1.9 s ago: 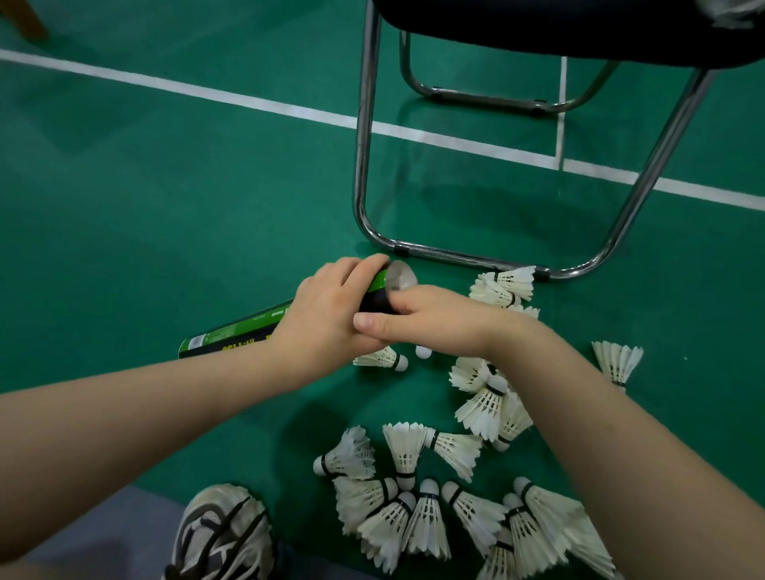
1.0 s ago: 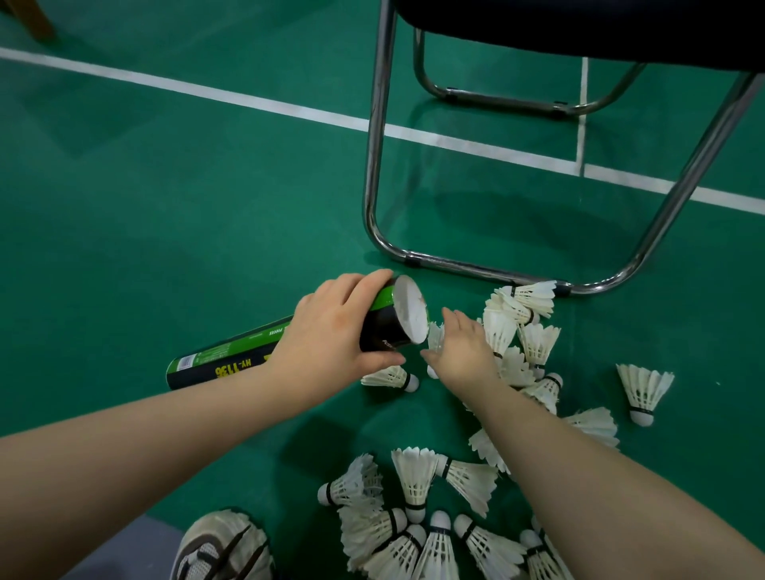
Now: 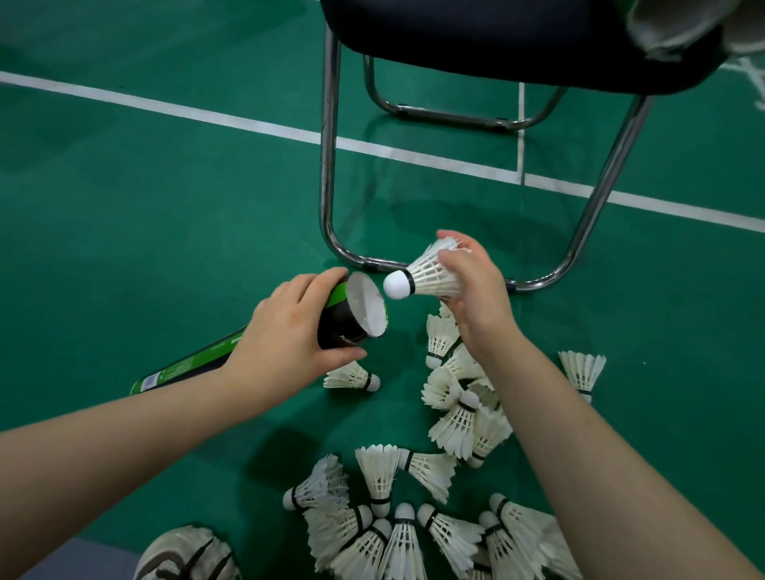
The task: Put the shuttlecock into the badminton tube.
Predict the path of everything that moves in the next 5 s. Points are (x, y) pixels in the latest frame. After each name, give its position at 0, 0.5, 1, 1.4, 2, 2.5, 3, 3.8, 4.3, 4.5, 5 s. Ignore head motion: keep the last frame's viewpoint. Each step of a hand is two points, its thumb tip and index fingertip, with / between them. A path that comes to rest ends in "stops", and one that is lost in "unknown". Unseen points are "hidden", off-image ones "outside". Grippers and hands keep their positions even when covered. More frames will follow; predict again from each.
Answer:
black and green shuttlecock tube: (257, 347) (266, 351) (245, 359) (246, 371) (185, 429) (132, 457) (131, 444) (182, 397) (228, 386) (239, 374) (228, 393)
white feather shuttlecock: (318, 486) (318, 486) (318, 486) (318, 486) (318, 486) (311, 494) (316, 487) (334, 336) (323, 342) (330, 327) (336, 324)
left hand: (365, 354)/(346, 271) (376, 354)/(348, 267) (356, 351)/(330, 274) (347, 372)/(338, 291) (299, 445)/(291, 352) (252, 473)/(246, 375) (255, 451)/(243, 356) (281, 397)/(260, 314) (324, 385)/(314, 303) (340, 380)/(316, 294) (328, 383)/(321, 302)
right hand: (435, 255)/(432, 237) (371, 294)/(364, 260) (318, 371)/(322, 354) (307, 397)/(329, 385) (325, 353)/(316, 371) (297, 511)/(295, 457) (312, 498)/(317, 466) (333, 352)/(331, 314) (281, 378)/(316, 269) (334, 324)/(345, 266) (293, 396)/(318, 390)

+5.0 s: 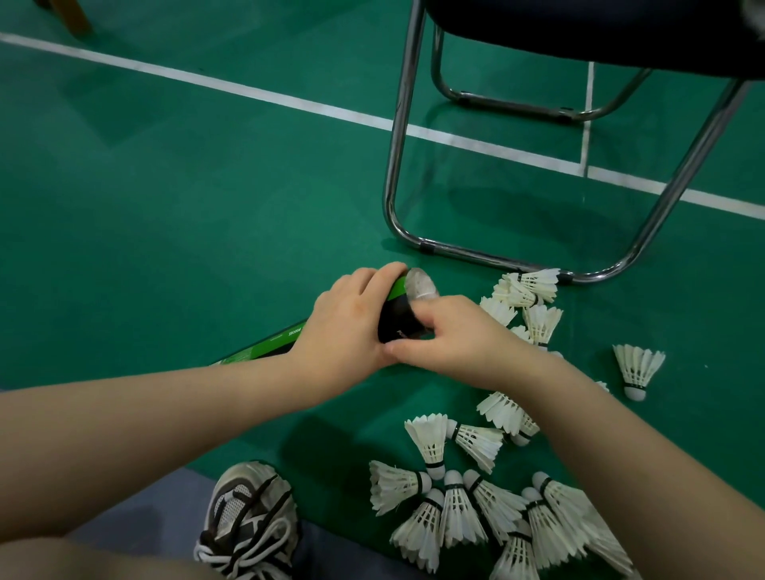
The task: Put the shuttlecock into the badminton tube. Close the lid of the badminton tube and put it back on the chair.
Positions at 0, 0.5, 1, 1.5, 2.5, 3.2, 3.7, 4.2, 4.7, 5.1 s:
black and green shuttlecock tube: (320, 337) (328, 330) (375, 243) (504, 29) (440, 34) (429, 116) (452, 125) (458, 130) (471, 128) (484, 124)
left hand: (410, 336)/(402, 267) (405, 335)/(415, 262) (449, 234)/(459, 128) (623, 37)/outside outside (501, 4)/outside (534, 31)/outside (550, 44)/outside (553, 45)/outside (581, 33)/outside
right hand: (380, 344)/(398, 343) (384, 347)/(397, 333) (410, 246)/(442, 237) outside/(612, 35) outside outside outside outside outside outside

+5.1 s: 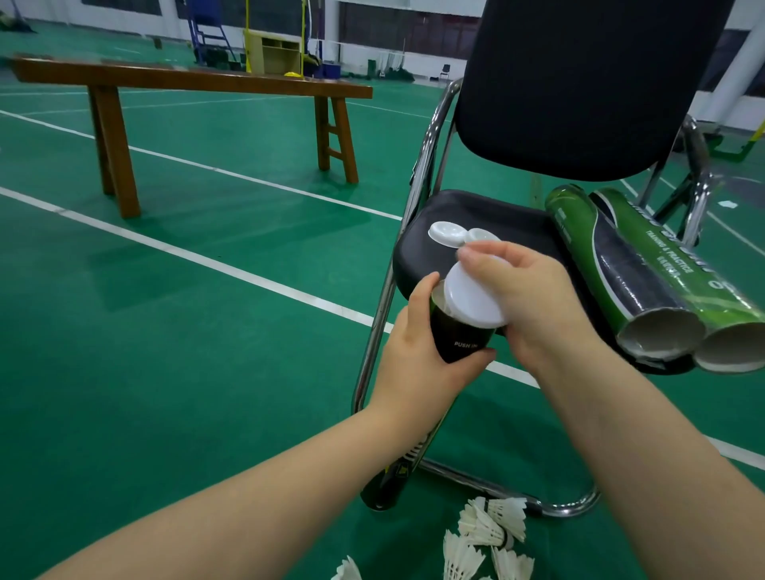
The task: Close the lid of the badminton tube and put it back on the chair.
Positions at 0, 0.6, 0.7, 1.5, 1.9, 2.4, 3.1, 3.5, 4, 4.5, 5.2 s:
black and green shuttlecock tube: (421, 404) (431, 413) (435, 415) (441, 441) (446, 441) (450, 448) (457, 444) (462, 444) (451, 473) (402, 333) (580, 218)
white plastic tube lid: (477, 294) (468, 301) (472, 306) (463, 357) (455, 361) (463, 363) (472, 363) (477, 363) (469, 453) (576, 555) (605, 347)
left hand: (492, 350)/(442, 270) (490, 362)/(457, 278) (488, 363)/(456, 279) (488, 385)/(462, 329) (470, 377)/(455, 333) (485, 391)/(469, 343) (502, 406)/(478, 346) (466, 437)/(450, 479) (452, 413)/(479, 432) (539, 388)/(397, 280) (641, 271)/(600, 192)
right hand: (457, 246)/(460, 247) (457, 315)/(444, 306) (454, 324)/(448, 313) (442, 352)/(441, 334) (437, 359)/(432, 319) (432, 361)/(436, 319) (431, 321)/(449, 293) (453, 362)/(475, 337) (429, 449)/(457, 411) (447, 537)/(516, 421) (551, 334)/(599, 259)

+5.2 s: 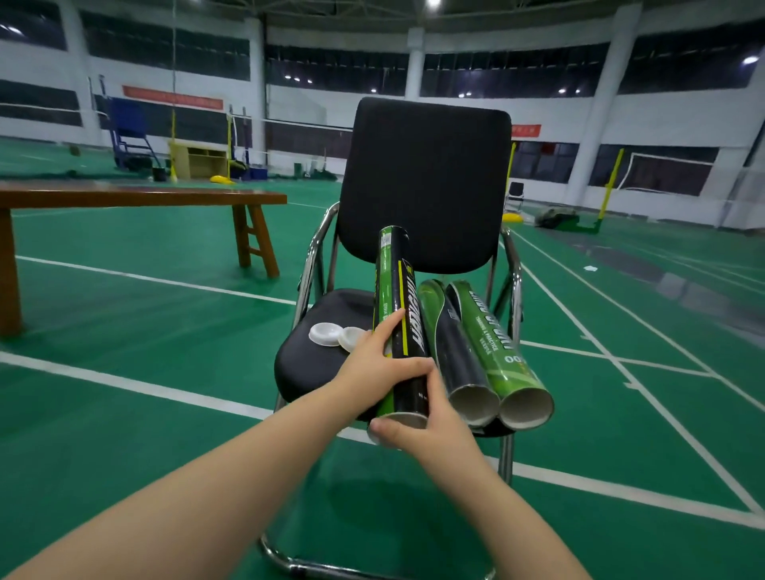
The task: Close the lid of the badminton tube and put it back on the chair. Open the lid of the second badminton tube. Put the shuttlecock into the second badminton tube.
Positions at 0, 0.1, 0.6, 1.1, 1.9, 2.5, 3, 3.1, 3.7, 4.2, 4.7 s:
black and green shuttlecock tube: (399, 321) (409, 320) (407, 333) stops
green 007 Sport shuttlecock tube: (451, 347) (451, 347) (451, 347) (448, 338) (442, 306) (151, 452) outside outside outside outside outside
white plastic tube lid: (400, 428) (406, 416) (394, 405) (413, 394) stops
left hand: (434, 360)/(407, 302) (438, 355)/(414, 303) (424, 342)/(409, 320) (465, 330)/(444, 287) (481, 342)/(459, 261) (209, 528)/(206, 409) outside/(157, 565) outside outside outside outside
right hand: (366, 423)/(407, 354) (375, 411)/(412, 348) (372, 376)/(422, 338) (438, 404)/(456, 337) (447, 369)/(476, 299) (134, 503)/(194, 415) outside/(153, 567) outside outside outside (281, 566)/(314, 547)

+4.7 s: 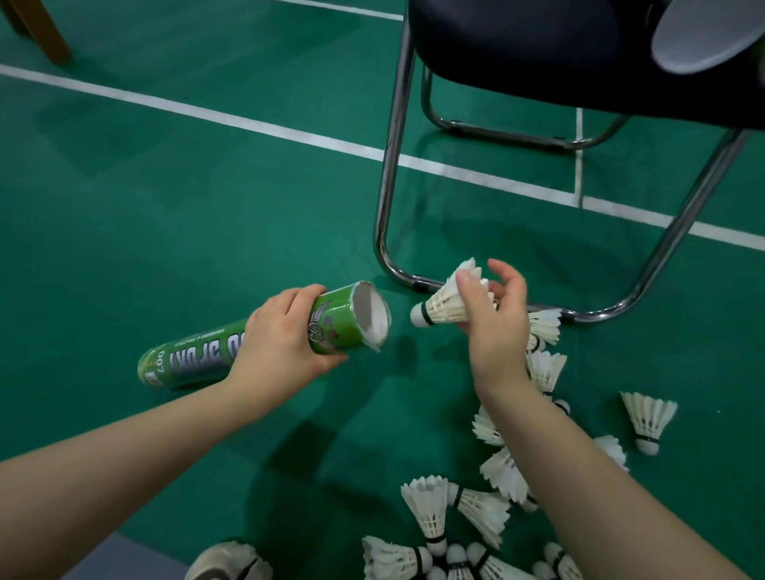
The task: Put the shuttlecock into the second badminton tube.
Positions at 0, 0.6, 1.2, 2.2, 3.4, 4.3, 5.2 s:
green 007 Sport shuttlecock tube: (265, 342) (320, 355) (356, 372) (363, 358) (386, 352) (398, 353) (399, 345)
white feather shuttlecock: (454, 299) (440, 334) hidden hidden hidden hidden hidden
white feather shuttlecock: (488, 426) hidden hidden (496, 428) (547, 352) hidden hidden
white feather shuttlecock: (524, 401) (524, 401) (524, 401) (524, 401) (524, 401) (524, 401) (572, 370)
left hand: (345, 357)/(326, 293) (400, 374)/(374, 310) (427, 418)/(409, 336) (448, 391)/(439, 315) (480, 382)/(467, 308) (486, 386)/(476, 315) (488, 371)/(476, 301)
right hand: (456, 269)/(480, 258) (413, 359)/(411, 359) (403, 434)/(406, 417) (478, 439)/(482, 379) (541, 360)/(541, 317) (578, 342)/(570, 333) (582, 349)/(572, 355)

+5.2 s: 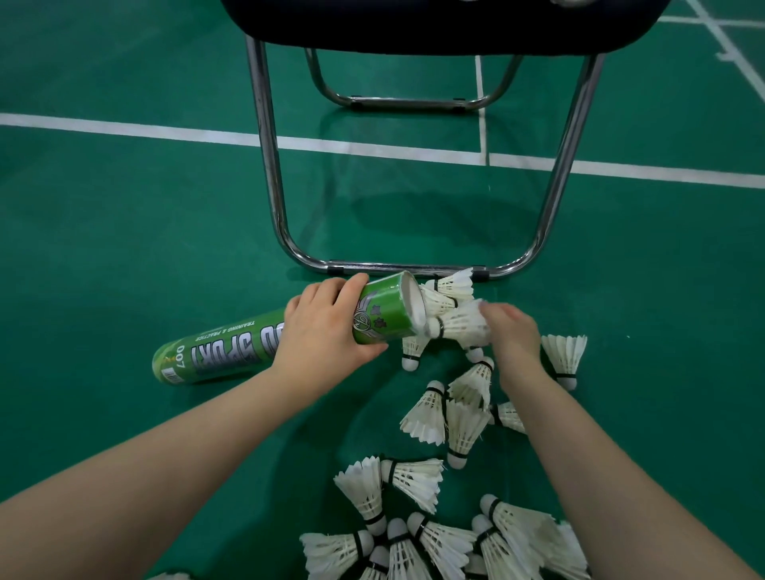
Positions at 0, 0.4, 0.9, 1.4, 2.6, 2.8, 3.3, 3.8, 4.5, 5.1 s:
green 007 Sport shuttlecock tube: (289, 334) (297, 335) (303, 338) (306, 333) (303, 327) (301, 328) (283, 338) (273, 331) (287, 333) (290, 329)
white feather shuttlecock: (460, 324) (428, 291) hidden hidden hidden hidden hidden hidden hidden hidden
white feather shuttlecock: (462, 335) (462, 335) (462, 335) (462, 335) (430, 275) (425, 271) hidden hidden hidden hidden
white feather shuttlecock: (414, 350) (414, 350) (414, 350) (414, 350) (414, 350) (414, 350) (414, 350) (412, 342) (421, 277) (416, 276)
left hand: (386, 342)/(364, 274) (399, 338)/(378, 268) (397, 352)/(378, 292) (403, 341)/(382, 278) (402, 325)/(372, 264) (400, 321)/(370, 262) (383, 344)/(361, 279) (370, 332)/(344, 270) (387, 324)/(362, 262) (389, 326)/(365, 261)
right hand: (480, 302)/(472, 310) (422, 291)/(420, 325) (378, 339)/(367, 335) (466, 306)/(490, 293) (430, 294)/(422, 273) (408, 298)/(401, 303) (422, 259)/(413, 283) (405, 329)/(419, 318) (437, 259)/(423, 279) (415, 261)/(408, 254)

